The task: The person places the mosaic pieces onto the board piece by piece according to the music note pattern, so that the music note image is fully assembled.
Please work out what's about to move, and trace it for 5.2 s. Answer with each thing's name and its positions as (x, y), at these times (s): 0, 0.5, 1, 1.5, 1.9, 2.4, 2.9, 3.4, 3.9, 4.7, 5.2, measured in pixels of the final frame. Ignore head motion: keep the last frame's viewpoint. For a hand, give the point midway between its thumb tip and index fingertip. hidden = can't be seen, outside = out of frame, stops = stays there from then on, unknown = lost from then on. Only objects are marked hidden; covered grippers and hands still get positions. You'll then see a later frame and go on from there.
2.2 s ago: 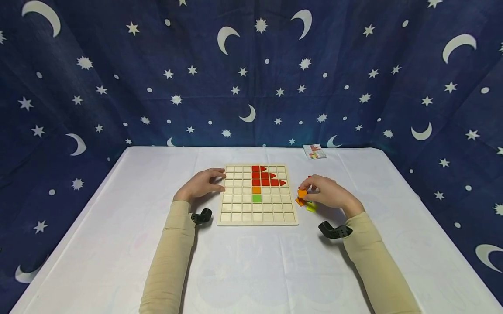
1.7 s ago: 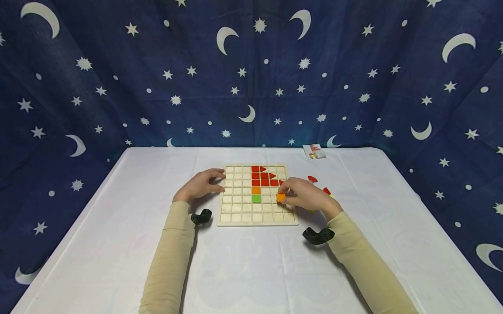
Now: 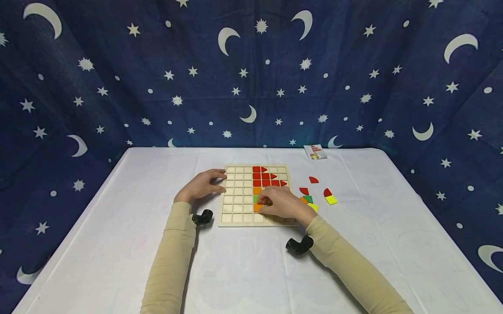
right hand: (261, 210) (291, 191) (307, 192) (305, 193) (304, 191) (302, 189) (305, 187) (303, 190) (300, 190) stops

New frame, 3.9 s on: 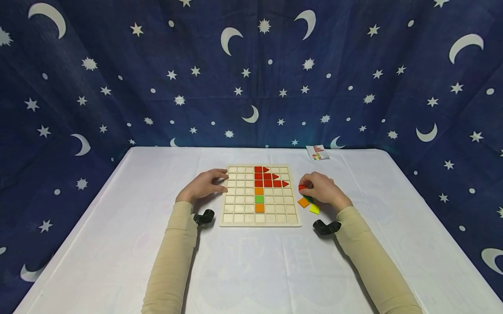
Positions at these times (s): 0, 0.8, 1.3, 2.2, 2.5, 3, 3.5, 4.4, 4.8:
red quarter-circle tile: (302, 188) (301, 187) (300, 189) (297, 190) (296, 189) (285, 196) (261, 215) stops
right hand: (302, 191) (301, 190) (300, 191) (298, 192) (296, 191) (284, 200) (260, 219) stops

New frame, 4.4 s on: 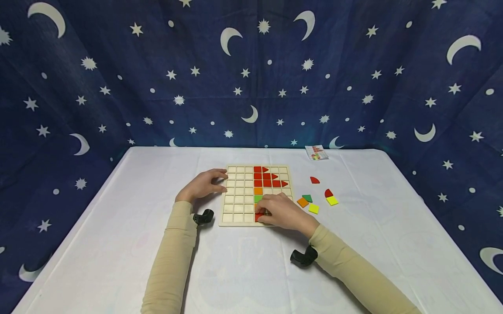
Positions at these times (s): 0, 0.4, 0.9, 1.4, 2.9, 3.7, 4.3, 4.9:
right hand: (258, 219) (258, 219) (258, 219) (258, 219) (259, 220) (258, 220) (257, 219) (299, 181)

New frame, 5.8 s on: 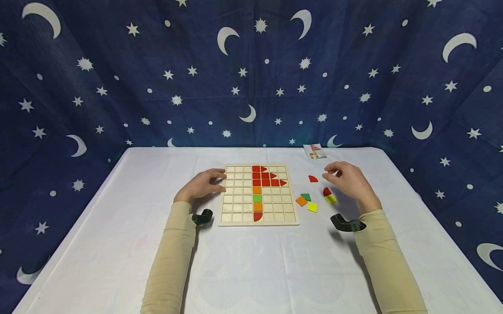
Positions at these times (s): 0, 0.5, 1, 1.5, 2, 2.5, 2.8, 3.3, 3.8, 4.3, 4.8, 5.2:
red quarter-circle tile: (313, 179) (313, 179) (313, 179) (313, 179) (313, 179) (312, 179) (311, 179) (308, 177) (301, 178) (277, 183) (257, 189) (251, 191)
right hand: (327, 174) (330, 180) (329, 188) (319, 192) (310, 186) (314, 181) (313, 182) (310, 180) (301, 179) (278, 185) (257, 190) (251, 195)

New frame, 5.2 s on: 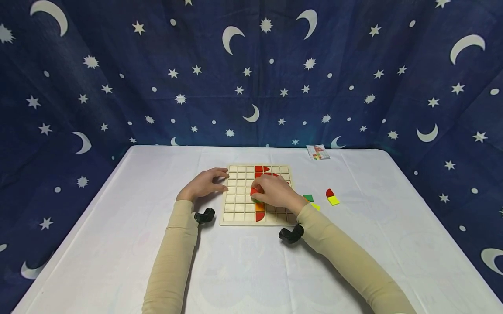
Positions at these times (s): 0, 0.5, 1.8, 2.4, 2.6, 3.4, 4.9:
red quarter-circle tile: (329, 193) (329, 193) (329, 193) (329, 193) (329, 193) (329, 193) (315, 189)
right hand: (254, 194) (254, 193) (250, 200) (250, 200) (254, 195) (331, 187) (316, 192)

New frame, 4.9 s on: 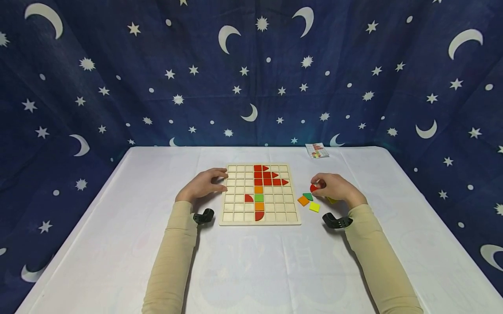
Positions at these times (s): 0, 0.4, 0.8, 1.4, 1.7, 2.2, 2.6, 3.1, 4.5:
red quarter-circle tile: (314, 188) (313, 190) (313, 190) (312, 190) (306, 183) (250, 195) (238, 198) stops
right hand: (315, 190) (317, 192) (315, 193) (315, 192) (308, 186) (251, 198) (240, 200) (240, 200) (304, 177)

